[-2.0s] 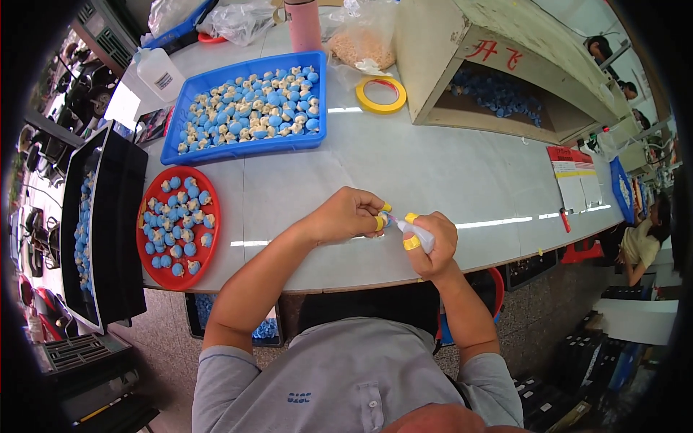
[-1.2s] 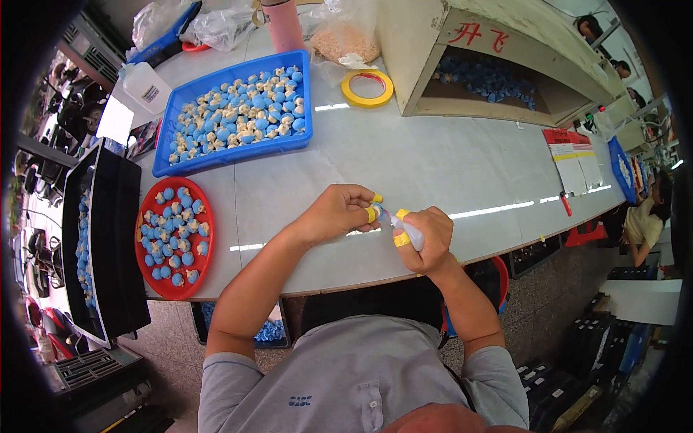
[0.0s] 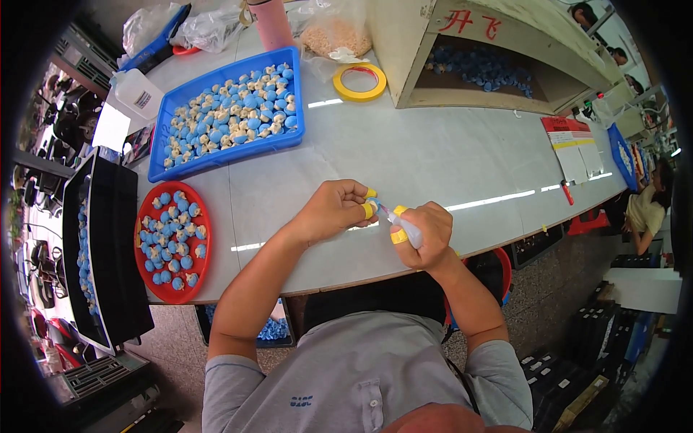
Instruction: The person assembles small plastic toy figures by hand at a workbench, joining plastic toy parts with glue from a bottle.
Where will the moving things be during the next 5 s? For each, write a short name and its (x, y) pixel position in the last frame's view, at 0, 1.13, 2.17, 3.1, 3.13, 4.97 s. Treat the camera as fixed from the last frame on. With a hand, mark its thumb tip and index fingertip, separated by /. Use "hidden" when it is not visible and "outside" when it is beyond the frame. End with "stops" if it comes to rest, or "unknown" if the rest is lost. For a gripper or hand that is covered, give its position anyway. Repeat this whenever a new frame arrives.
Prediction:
small translucent glue bottle: (409, 231) (408, 227) (414, 225) (458, 187) (465, 183) hidden
blue and cream toy figure head: hidden (371, 205) (371, 203) (368, 191) (368, 190) (372, 186)
right hand: (396, 224)/(404, 216) (395, 222)/(402, 214) (401, 220)/(407, 210) (450, 190)/(461, 178) (457, 186)/(467, 174) (457, 71)/(464, 66)

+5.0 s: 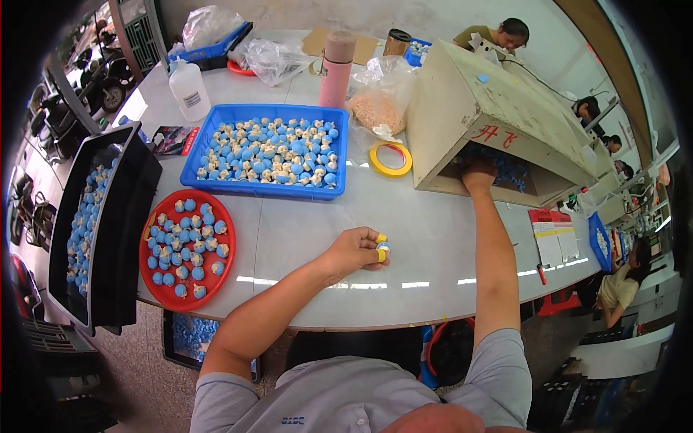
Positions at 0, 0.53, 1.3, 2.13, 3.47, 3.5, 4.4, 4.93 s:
blue and cream toy figure head: (383, 249) (370, 219) (370, 227) (374, 229) (376, 232) (376, 232) (378, 234) (379, 238)
small blue plastic toy cap piece: hidden (405, 221) (383, 229) (381, 230) (381, 232) stops
left hand: (384, 254)/(386, 243) (373, 220)/(369, 211) (372, 230)/(369, 219) (376, 232)/(370, 221) (370, 228)/(375, 226) (371, 228)/(375, 226) (374, 231)/(377, 229) (375, 229)/(377, 235)
right hand: (466, 162)/(472, 158) (410, 220)/(410, 219) (388, 229)/(384, 221) (385, 232)/(382, 217) (387, 238)/(387, 225) (388, 239)/(387, 226) (388, 240)/(388, 224) (377, 239)/(383, 232)

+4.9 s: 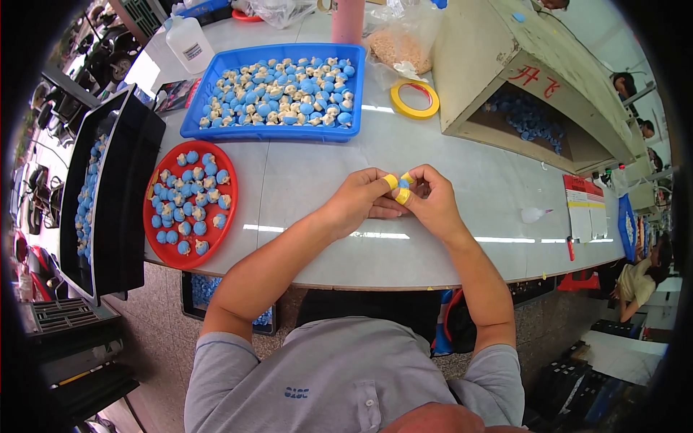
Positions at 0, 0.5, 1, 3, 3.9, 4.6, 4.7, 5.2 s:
right hand: (397, 188)/(404, 181) (403, 179)/(406, 193) (406, 181)/(411, 197) unknown

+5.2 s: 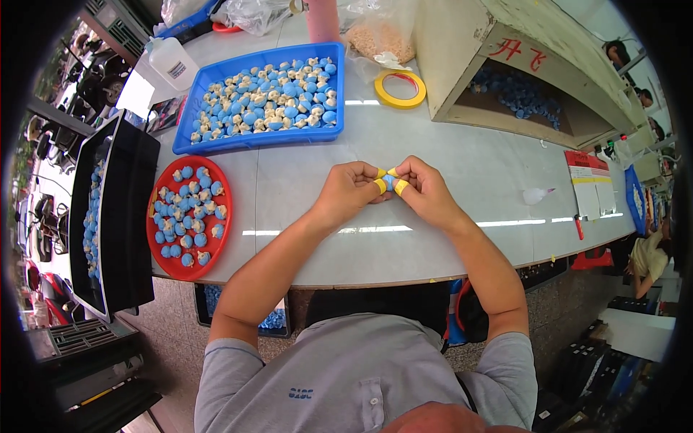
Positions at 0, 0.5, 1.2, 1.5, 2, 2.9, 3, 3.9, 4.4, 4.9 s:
right hand: (397, 183)/(397, 178) (396, 183)/(398, 180) (396, 180)/(396, 177) (397, 182)/(397, 178) (397, 183)/(398, 178) (399, 180)/(397, 174) (399, 180)/(397, 173) (401, 183)/(400, 176) (401, 188)/(398, 172) (414, 175)/(411, 161)

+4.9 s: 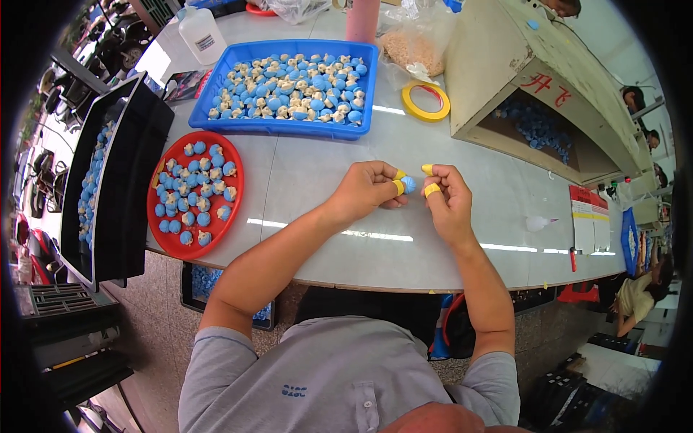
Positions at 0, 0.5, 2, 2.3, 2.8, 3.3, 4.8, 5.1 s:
right hand: (428, 187)/(428, 172) (428, 185)/(433, 170) (441, 180)/(439, 168) (406, 184)/(402, 178) (412, 182)/(405, 177) (412, 190)/(412, 174) (402, 204)/(427, 192) (414, 200)/(427, 189)

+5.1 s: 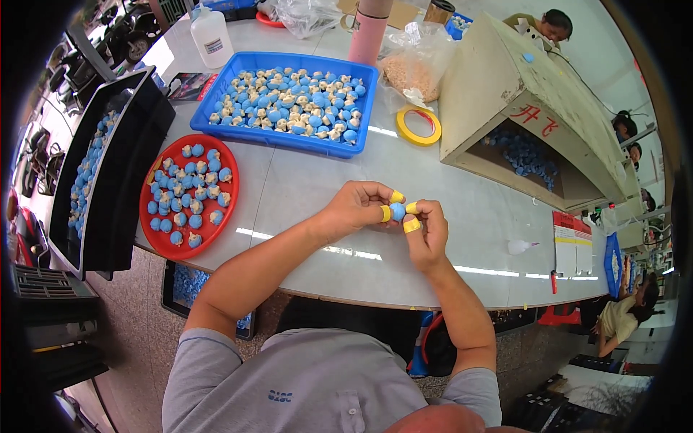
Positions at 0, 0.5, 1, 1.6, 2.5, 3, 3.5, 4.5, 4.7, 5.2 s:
blue and cream toy figure head: (396, 212) (394, 213) (388, 208) (372, 189) (165, 185) hidden hidden hidden hidden hidden
small blue plastic toy cap piece: (398, 211) (396, 212) (389, 207) (374, 189) (165, 185) hidden hidden hidden hidden hidden
left hand: (392, 210)/(402, 201) (393, 213)/(399, 202) (385, 209)/(394, 194) (373, 190)/(377, 173) (171, 184)/(156, 170) (172, 223)/(149, 220) (172, 223)/(153, 221) (169, 223)/(154, 220) (164, 231)/(141, 235) (378, 209)/(390, 181)
right hand: (401, 219)/(413, 210) (402, 217)/(412, 215) (399, 212)/(406, 208) (413, 178)/(420, 171) (422, 171)/(426, 167) (424, 166)/(426, 161) (419, 163)/(423, 158) (417, 168)/(419, 164) (411, 171)/(414, 168) (475, 158)/(480, 154)

